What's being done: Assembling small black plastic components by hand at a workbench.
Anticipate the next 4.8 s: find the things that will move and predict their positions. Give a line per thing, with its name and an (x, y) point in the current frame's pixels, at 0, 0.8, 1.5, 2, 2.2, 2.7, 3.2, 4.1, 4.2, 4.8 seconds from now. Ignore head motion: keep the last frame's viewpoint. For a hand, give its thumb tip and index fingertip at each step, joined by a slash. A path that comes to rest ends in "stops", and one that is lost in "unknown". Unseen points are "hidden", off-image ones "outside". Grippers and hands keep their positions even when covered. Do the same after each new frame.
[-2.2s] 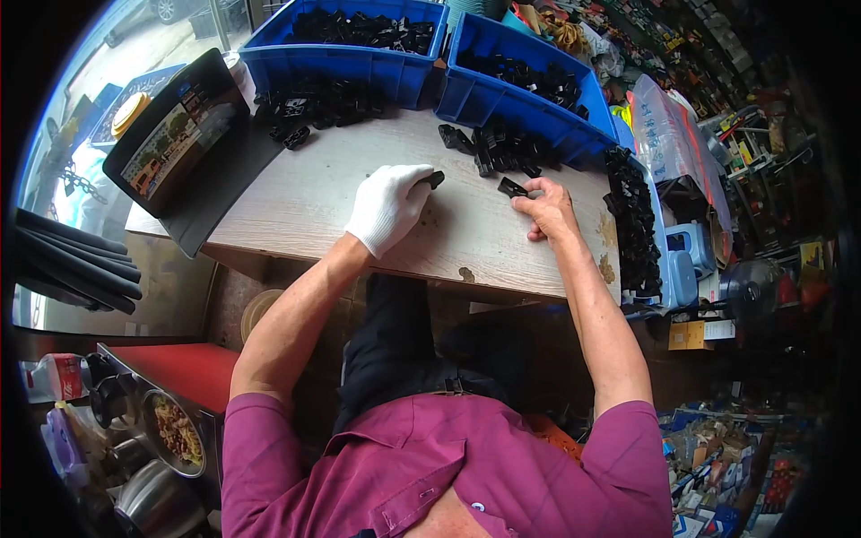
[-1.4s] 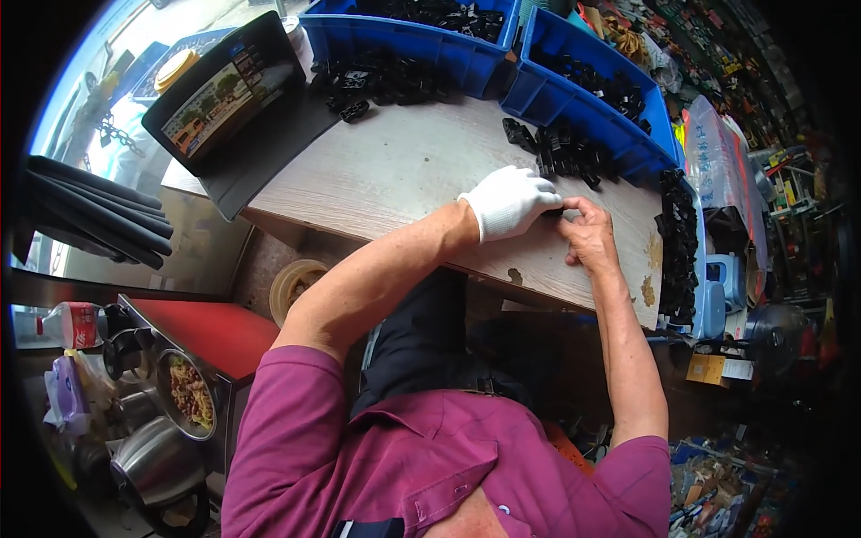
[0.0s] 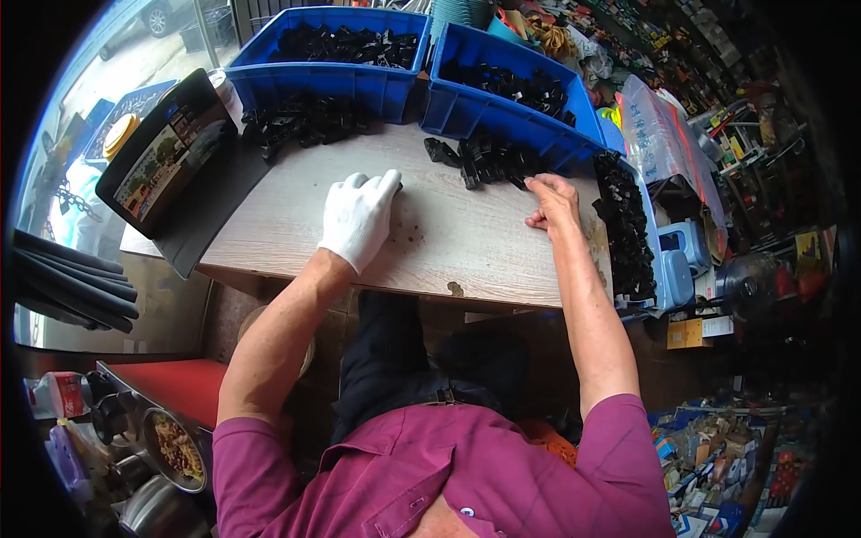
small black plastic part: (398, 187) (474, 186) (459, 216) (467, 218) (468, 220) (460, 220) hidden hidden hidden hidden
small black plastic housing: (521, 182) (483, 195) (470, 214) (475, 217) (475, 219) (469, 218) (452, 209) (595, 194) (596, 203) hidden
left hand: (385, 194)/(392, 184) (469, 193)/(472, 179) (450, 218)/(467, 205) (453, 222)/(471, 210) (450, 225)/(466, 211) (443, 231)/(456, 215) (288, 151)/(295, 133) (386, 195)/(396, 182) (391, 198)/(401, 186) (386, 197)/(414, 182)
right hand: (528, 177)/(533, 178) (479, 205)/(481, 210) (463, 226)/(460, 207) (465, 228)/(459, 209) (464, 229)/(458, 212) (458, 229)/(455, 213) (452, 220)/(459, 214) (598, 188)/(601, 192) (593, 187)/(602, 190) (529, 173)/(542, 163)

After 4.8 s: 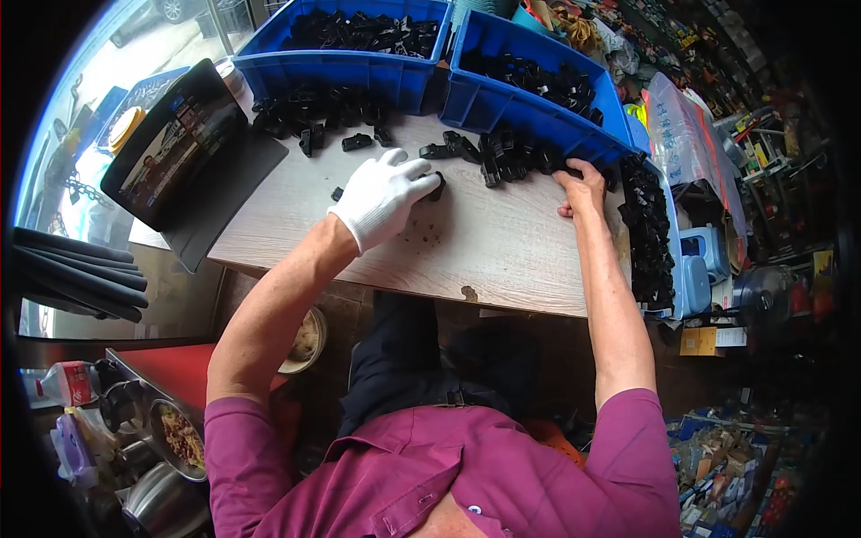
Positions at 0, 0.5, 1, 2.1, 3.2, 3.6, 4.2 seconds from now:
small black plastic part: hidden (432, 202) (436, 195) (496, 222) hidden hidden hidden
small black plastic housing: (572, 171) (571, 172) (564, 174) (502, 220) (492, 220) (562, 214) hidden
left hand: (403, 192)/(432, 177) (413, 201)/(426, 189) (425, 200)/(434, 185) (478, 226)/(495, 217) (454, 207)/(461, 187) (446, 181)/(435, 178) (420, 180)/(437, 168)
right hand: (554, 171)/(567, 161) (553, 167)/(566, 164) (556, 180)/(560, 189) (486, 231)/(487, 218) (487, 232)/(498, 223) (560, 220)/(569, 222) (568, 189)/(574, 187)

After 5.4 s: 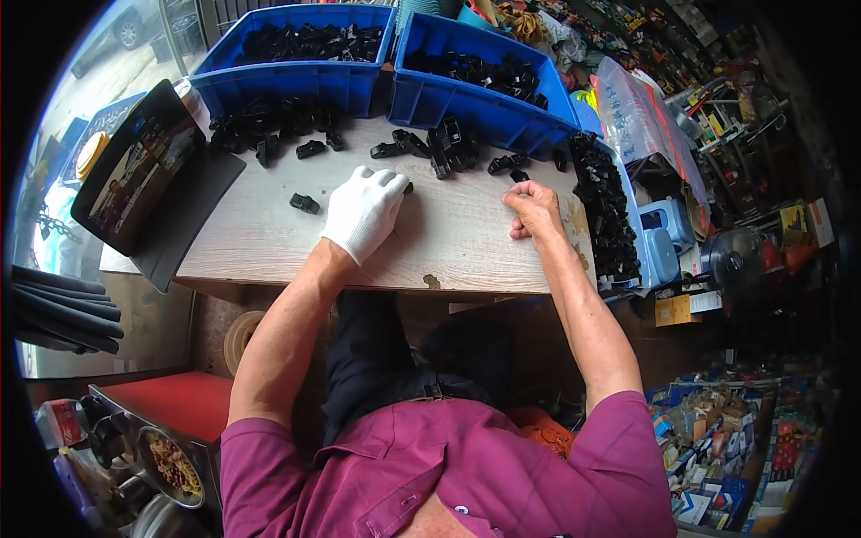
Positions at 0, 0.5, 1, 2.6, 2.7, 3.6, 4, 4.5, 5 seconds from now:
small black plastic housing: (519, 176) (527, 176) (519, 183) (446, 212) (457, 211) hidden hidden hidden hidden
small black plastic part: (385, 151) (385, 151) (385, 151) (394, 142) (393, 139) (408, 189) (409, 186) (408, 186) (483, 209)
small black plastic housing: (517, 160) (517, 160) (517, 160) (517, 160) (517, 160) (524, 161) (517, 169) (517, 173) (495, 215)
left hand: (397, 192)/(401, 184) (394, 193)/(399, 180) (393, 185)/(397, 172) (381, 154)/(385, 149) (382, 154)/(386, 147) (395, 194)/(397, 190) (396, 195)/(404, 182) (395, 193)/(404, 180) (464, 209)/(478, 197)
right hand: (502, 196)/(507, 194) (524, 184)/(540, 171) (513, 190)/(520, 194) (446, 223)/(455, 217) (460, 221)/(468, 216) (519, 166)/(529, 149) (511, 178)/(519, 172) (512, 182)/(525, 176) (489, 224)/(492, 214)

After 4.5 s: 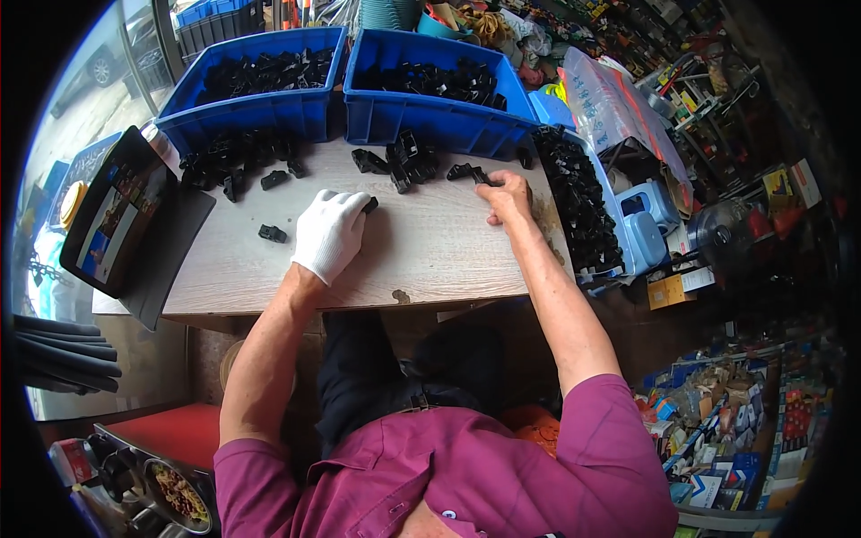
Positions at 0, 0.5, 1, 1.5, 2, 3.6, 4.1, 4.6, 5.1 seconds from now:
small black plastic part: (273, 234) (273, 234) (273, 234) (273, 234) (273, 234) (273, 234) (286, 227) (298, 220) (288, 216)
small black plastic part: (370, 204) (445, 218) (459, 226) (459, 229) hidden hidden hidden hidden hidden
small black plastic housing: (480, 176) (459, 223) (467, 226) (466, 229) (529, 180) hidden hidden hidden hidden
left hand: (358, 213)/(364, 199) (427, 220)/(439, 206) (443, 228)/(460, 219) (439, 240)/(456, 224) (427, 230)/(432, 223) (424, 220)/(427, 213) (288, 238)/(304, 208) (293, 221)/(294, 218) (289, 222)/(285, 210)
right hand: (476, 186)/(490, 178) (455, 232)/(459, 221) (455, 234)/(455, 222) (458, 241)/(453, 225) (529, 188)/(535, 190) (559, 161)/(560, 165) (460, 175)/(469, 165) (461, 174)/(466, 178) (464, 180)/(470, 186)

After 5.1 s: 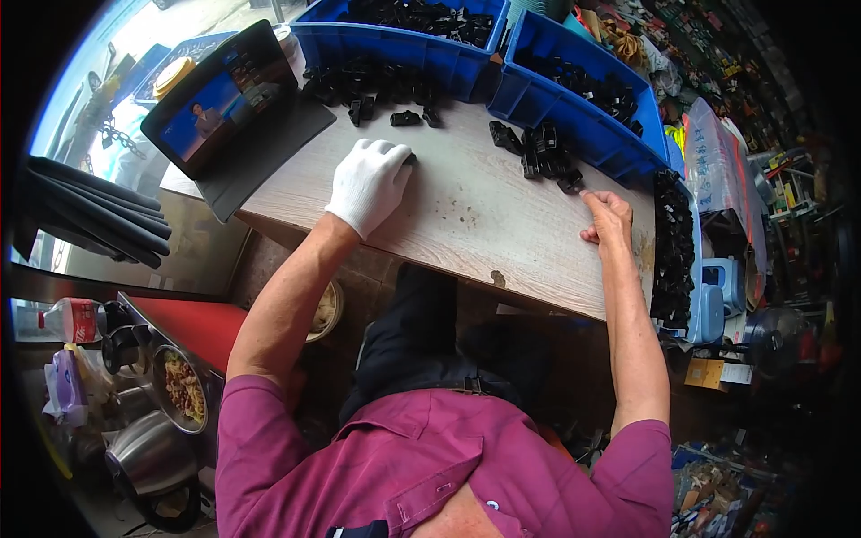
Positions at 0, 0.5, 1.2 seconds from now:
left hand: (408, 165)/(408, 152) (391, 146)/(389, 141) (393, 148)/(390, 143)
right hand: (584, 189)/(586, 198) (576, 195)/(587, 173) (560, 196)/(569, 192)

